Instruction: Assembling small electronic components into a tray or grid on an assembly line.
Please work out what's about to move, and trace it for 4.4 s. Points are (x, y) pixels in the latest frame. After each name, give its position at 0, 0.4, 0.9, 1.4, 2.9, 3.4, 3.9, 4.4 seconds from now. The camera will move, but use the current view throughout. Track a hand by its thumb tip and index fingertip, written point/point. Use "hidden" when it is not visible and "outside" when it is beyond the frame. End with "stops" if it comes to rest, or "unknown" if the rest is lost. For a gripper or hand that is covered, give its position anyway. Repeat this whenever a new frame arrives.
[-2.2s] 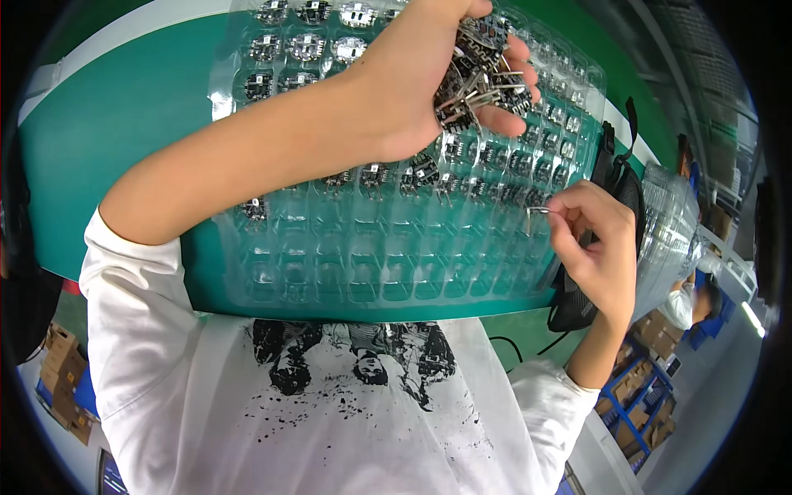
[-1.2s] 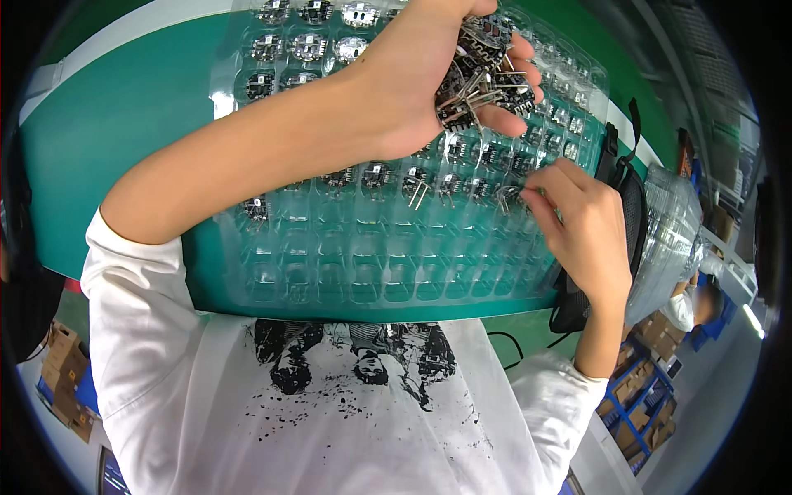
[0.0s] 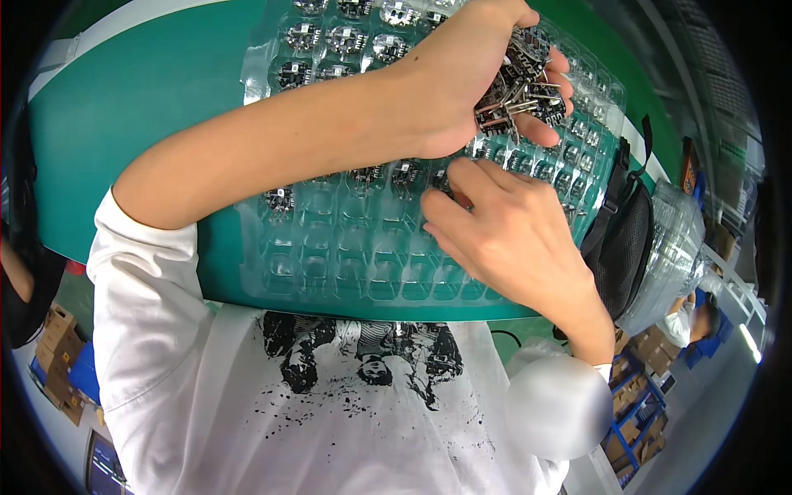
small round circuit board with pins: hidden hidden hidden hidden (532, 130) (467, 235) (470, 223) (486, 195)
right hand: (451, 222)/(453, 210) (460, 216)/(463, 201) (449, 226)/(452, 199) (499, 213)/(500, 203) (518, 162)/(533, 145) (489, 256)/(476, 241) (466, 247)/(467, 237) (487, 219)/(486, 207)

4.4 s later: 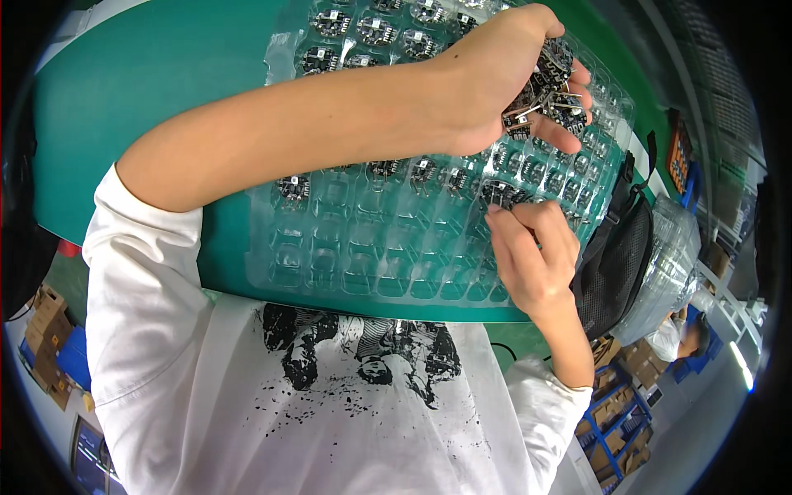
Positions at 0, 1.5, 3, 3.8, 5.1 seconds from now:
bunch of small circuit boards: (546, 92) (540, 61) (552, 69) (505, 81) (542, 34)
left hand: (560, 31)/(583, 67) outside/(576, 36) (559, 11)/(588, 64) (529, 37)/(536, 62) outside/(568, 0)
right hand: (496, 221)/(499, 209) (536, 166)/(551, 155) (570, 144)/(583, 129) (540, 110)/(542, 103) (420, 190)/(414, 183)

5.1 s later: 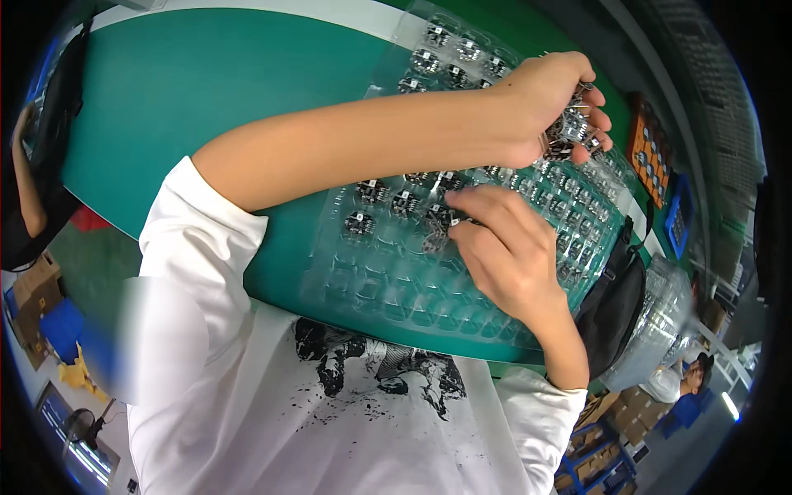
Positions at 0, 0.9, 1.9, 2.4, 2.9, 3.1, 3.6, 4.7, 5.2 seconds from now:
bunch of small circuit boards: (570, 126) (596, 150) (564, 139) (504, 45) (534, 65) (548, 88) (572, 139) (544, 76) (528, 61)
small round circuit board with pins: (439, 220) (471, 235) (463, 255) (466, 230) stops
small round circuit board with pins: hidden hidden hidden hidden hidden hidden (599, 131) (596, 97) (583, 88)
left hand: (588, 70)/(594, 100) (617, 104)/(621, 131) (587, 95)/(587, 120) (540, 8)/(542, 32) (566, 42)/(563, 59) (585, 73)/(578, 88) (600, 156)/(586, 158) (594, 58)/(583, 82) (586, 58)/(565, 73)
right hand: (465, 236)/(466, 230) (469, 258)/(473, 230) (462, 289)/(462, 273) (630, 183)/(625, 176) (640, 155)/(643, 146) (632, 155)/(632, 140) (650, 139)/(648, 124) (613, 108)/(611, 101) (584, 93)/(586, 89)

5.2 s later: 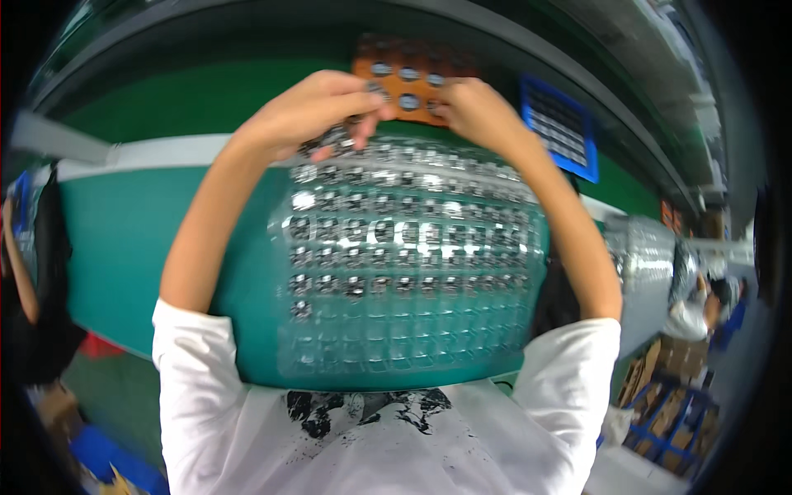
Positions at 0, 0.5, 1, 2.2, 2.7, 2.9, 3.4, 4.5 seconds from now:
bunch of small circuit boards: (340, 131) (339, 94) hidden (295, 115) (312, 110) (321, 114) (354, 111) (235, 99)
small round circuit board with pins: (437, 108) (421, 106) hidden hidden hidden hidden hidden (359, 80)
small round circuit board with pins: hidden hidden (409, 101) (385, 90) (383, 89) (377, 88) hidden (328, 77)
left hand: (384, 97)/(383, 118) (380, 82)/(359, 95) (381, 104)/(374, 95) (301, 88)/(309, 73) (314, 82)/(325, 67) (325, 86)/(333, 67) (367, 76)/(375, 45) (237, 63)/(247, 53)
right hand: (439, 112)/(441, 106) (425, 106)/(424, 106) (421, 108)/(419, 104) (391, 90)/(392, 85) (388, 91)/(390, 88) (384, 92)/(388, 83) (372, 82)/(354, 83) (476, 74)/(473, 67)

